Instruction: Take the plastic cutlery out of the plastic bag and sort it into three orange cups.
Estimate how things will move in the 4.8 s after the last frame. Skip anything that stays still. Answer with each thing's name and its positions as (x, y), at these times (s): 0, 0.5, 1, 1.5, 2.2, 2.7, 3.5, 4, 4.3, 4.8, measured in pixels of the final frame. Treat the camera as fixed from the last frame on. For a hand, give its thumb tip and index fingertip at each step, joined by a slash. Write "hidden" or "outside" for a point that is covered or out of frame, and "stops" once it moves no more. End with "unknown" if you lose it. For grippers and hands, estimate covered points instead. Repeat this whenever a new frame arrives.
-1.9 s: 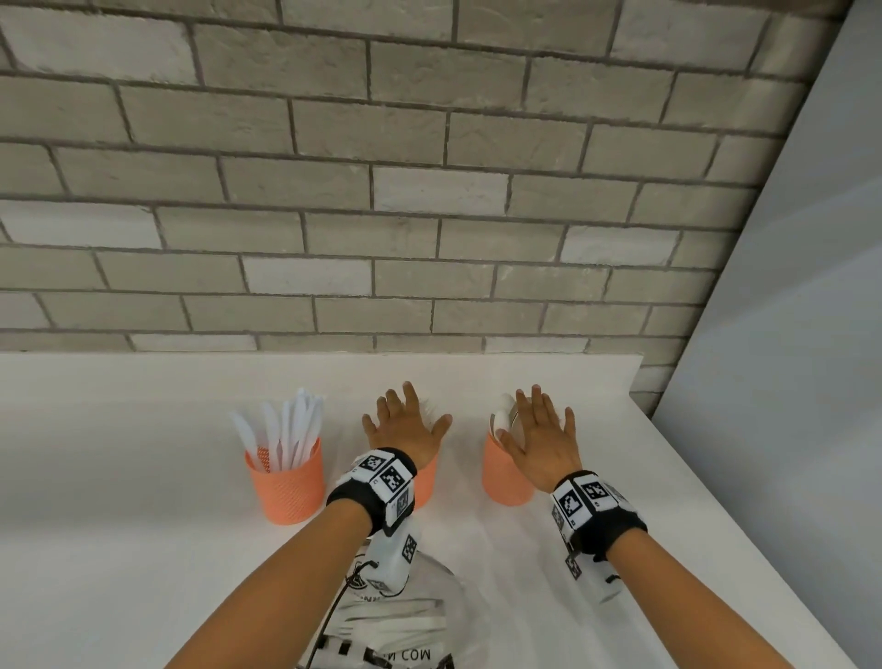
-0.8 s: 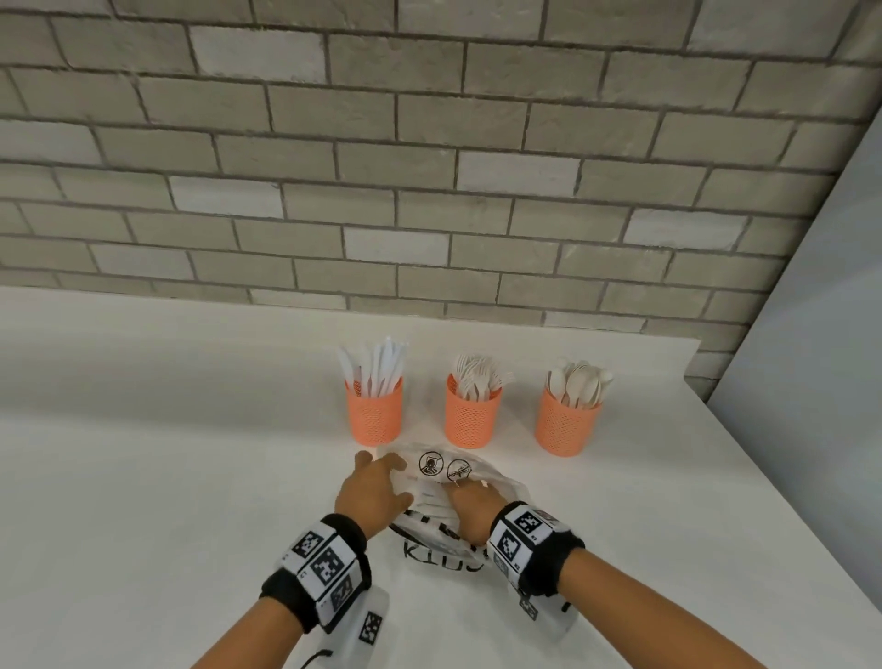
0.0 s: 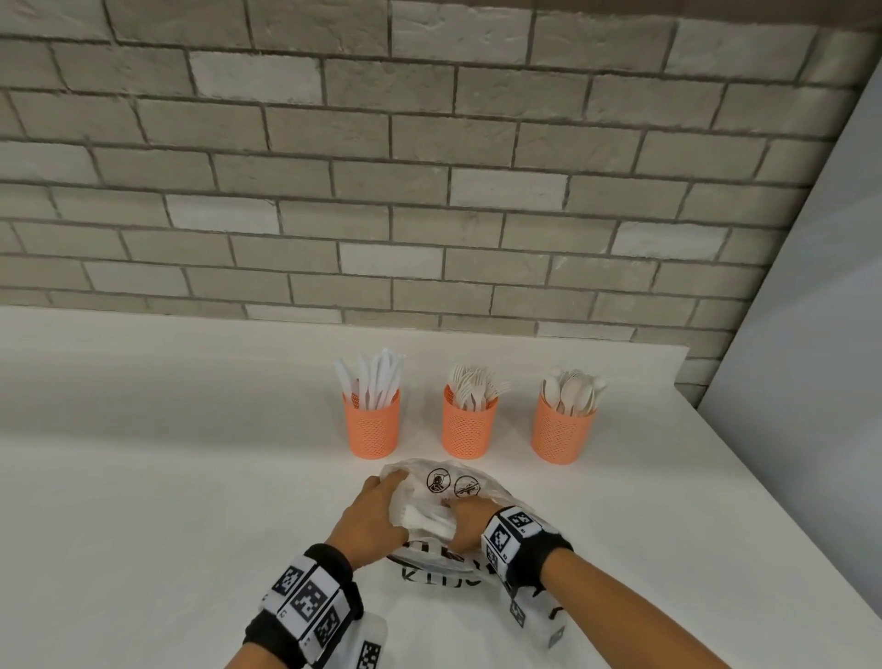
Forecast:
bunch of white plastic cutlery: (425, 515) (424, 518) (423, 523) (424, 514) (431, 508) (433, 509) (452, 455) (492, 375) (487, 369) (501, 373)
left hand: (407, 526)/(407, 464) (404, 517)/(399, 463) (405, 519)/(396, 470) (402, 508)/(394, 465) (388, 495)/(380, 459) (375, 483)/(382, 463) (382, 488)/(382, 467) (432, 425)/(463, 439) (476, 434)/(492, 439) (492, 417)/(516, 420)
right hand: (451, 549)/(445, 509) (448, 547)/(433, 504) (452, 545)/(450, 522) (445, 536)/(438, 514) (442, 516)/(432, 515) (440, 525)/(423, 497) (421, 479)/(436, 485) (463, 356)/(471, 370) (456, 363)/(458, 368) (478, 383)/(479, 377)

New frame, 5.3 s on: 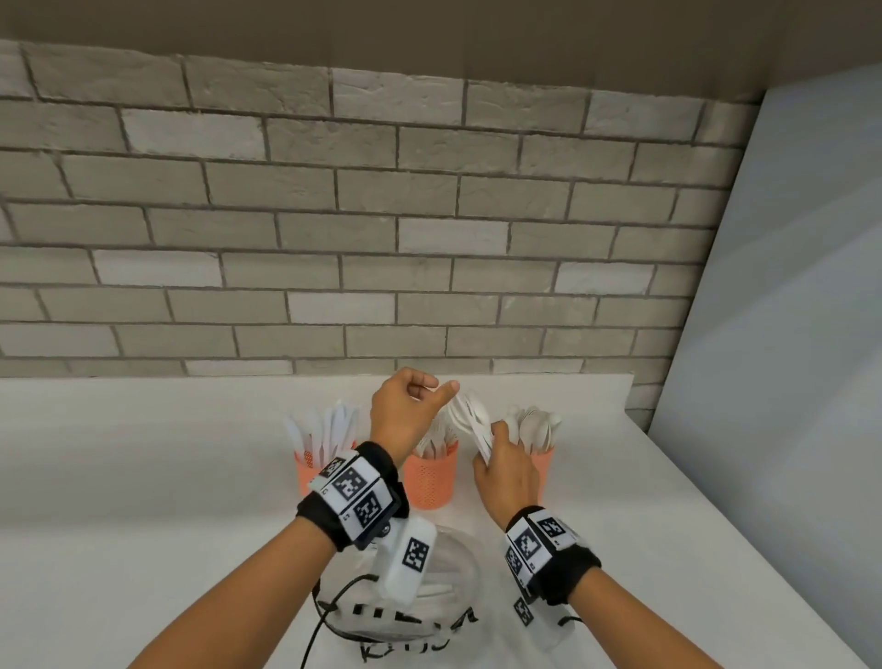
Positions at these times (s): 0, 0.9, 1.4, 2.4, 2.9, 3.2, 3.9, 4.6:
bunch of white plastic cutlery: (478, 430) (476, 454) (466, 457) (464, 451) (489, 451) (501, 459) (517, 441) (500, 446)
white plastic knife: (455, 397) (323, 370) (334, 425) hidden hidden hidden hidden hidden
white plastic fork: hidden hidden hidden (433, 424) (413, 444) (420, 455) (446, 390) (443, 409)
left hand: (453, 377)/(437, 383) (304, 322)/(314, 323) (326, 414)/(319, 407) (447, 422)/(455, 433) (402, 395)/(412, 390) (436, 422)/(444, 427) (449, 366)/(450, 366) (446, 401)/(448, 379)
right hand: (482, 447)/(486, 432) (463, 444)/(454, 466) (460, 441)/(441, 460) (458, 439)/(439, 448) (477, 443)/(459, 456) (498, 446)/(476, 462) (535, 430)/(497, 453) (498, 442)/(490, 462)

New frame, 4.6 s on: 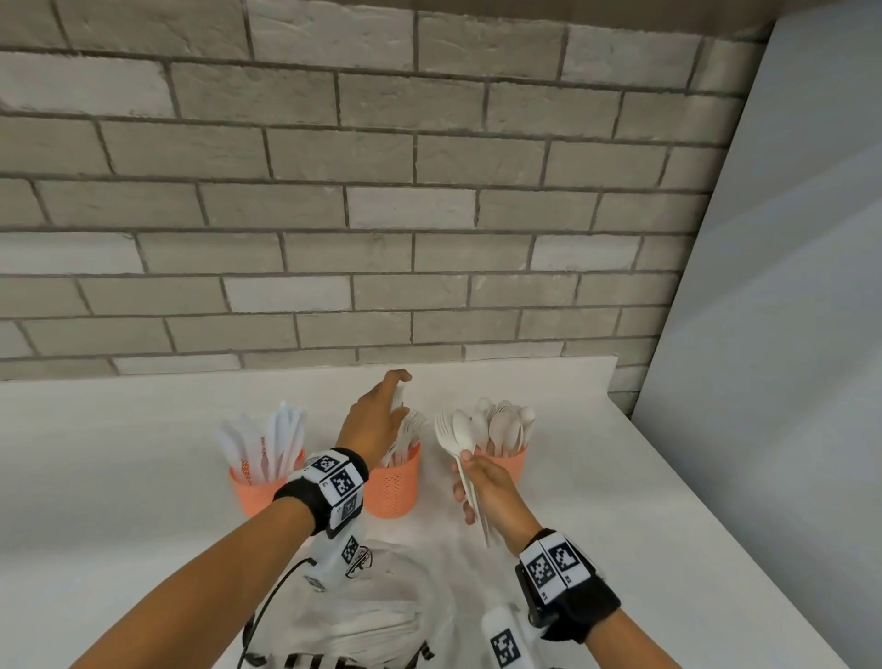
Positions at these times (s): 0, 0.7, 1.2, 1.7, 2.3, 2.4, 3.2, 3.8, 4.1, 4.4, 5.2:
translucent printed plastic bag: (358, 617) (358, 617) (358, 617) (358, 617) (358, 617) (358, 617) (358, 617) (358, 617) (358, 617) (358, 617) (341, 639)
bunch of white plastic cutlery: (463, 455) (468, 454) (449, 447) (446, 453) (383, 388) (389, 391) (402, 431) hidden hidden hidden hidden
white plastic spoon: hidden hidden (468, 415) (458, 423) (524, 371) (519, 381) (499, 421) hidden hidden hidden hidden
left hand: (403, 402)/(405, 377) (420, 399)/(425, 384) (433, 411)/(449, 431) (441, 420)/(449, 436) (388, 362)/(389, 360) (395, 367)/(398, 365) (406, 411)/(406, 397) (426, 441)/(409, 396) (423, 445)/(416, 403) (430, 436)/(410, 386) (311, 628)/(316, 606)
right hand: (461, 450)/(451, 473) (466, 445)/(452, 460) (456, 429)/(437, 430) (451, 438)/(438, 448) (507, 379)/(514, 395) (504, 386)/(514, 399) (499, 431)/(502, 399) (467, 436)/(492, 401) (471, 446)/(483, 406) (472, 441)/(478, 399) (373, 653)/(356, 584)

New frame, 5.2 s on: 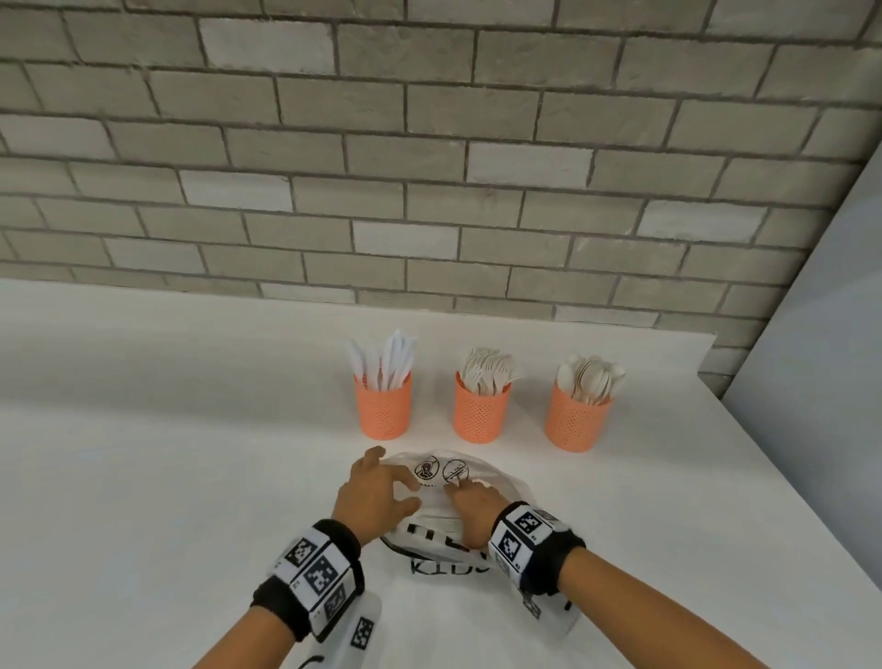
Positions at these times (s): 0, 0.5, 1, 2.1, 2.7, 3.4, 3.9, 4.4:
translucent printed plastic bag: (444, 513) (445, 520) (447, 513) (458, 506) (476, 508) stops
bunch of white plastic cutlery: (434, 508) (425, 517) (430, 508) (494, 398) (530, 327) (549, 350) (540, 371) (537, 392)
left hand: (420, 501)/(423, 487) (404, 531)/(416, 479) (396, 476)/(394, 462) (405, 474)/(409, 455) (475, 386)/(512, 406) (519, 388)/(527, 398) (494, 324)/(503, 327) (455, 291)/(465, 295)
right hand: (462, 535)/(449, 484) (442, 538)/(439, 504) (449, 524)/(444, 532) (464, 403)/(470, 406) (499, 314)/(510, 324) (515, 355)/(514, 349) (507, 385)/(495, 378) (506, 405)/(483, 388)

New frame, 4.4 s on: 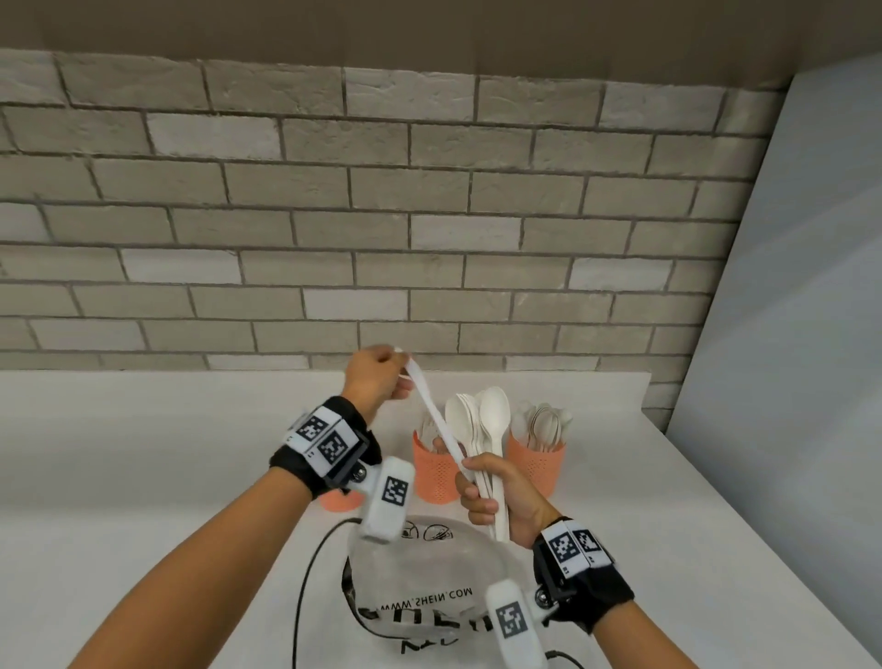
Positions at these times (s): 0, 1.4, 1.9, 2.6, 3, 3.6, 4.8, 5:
bunch of white plastic cutlery: (485, 448) (463, 453) (462, 450) (485, 435) (520, 440) (536, 430) (527, 430) (527, 435)
white plastic knife: (436, 411) (350, 443) hidden hidden hidden hidden hidden hidden
small bunch of white plastic forks: hidden hidden hidden (457, 440) (457, 449) (449, 405) hidden hidden
left hand: (404, 354)/(414, 357) (380, 394)/(392, 392) (444, 410)/(444, 416) (455, 407)/(458, 410) (442, 416)/(446, 406) (448, 373)/(459, 365) (463, 406)/(462, 389) (492, 394)/(497, 397)
right hand: (460, 464)/(436, 448) (447, 444)/(429, 442) (441, 436)/(424, 444) (466, 439)/(465, 431) (496, 443)/(488, 445) (533, 415)/(514, 432) (529, 425)/(508, 438) (529, 416)/(500, 434)

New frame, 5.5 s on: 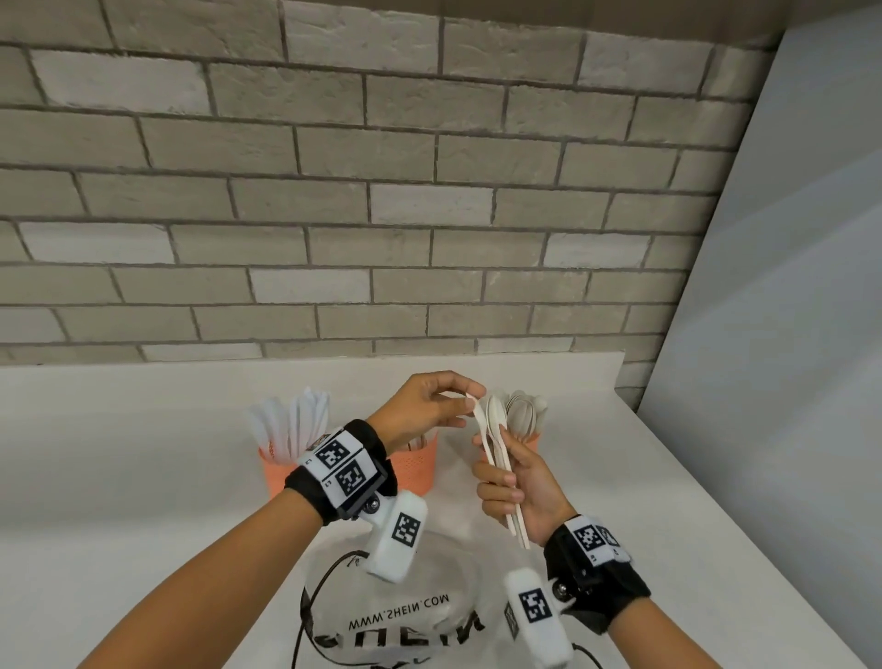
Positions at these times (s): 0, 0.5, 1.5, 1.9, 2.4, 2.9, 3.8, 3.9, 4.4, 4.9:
bunch of white plastic cutlery: (499, 455) (481, 453) hidden hidden hidden hidden hidden hidden hidden hidden
right hand: (496, 428)/(471, 440) (467, 444)/(447, 447) unknown

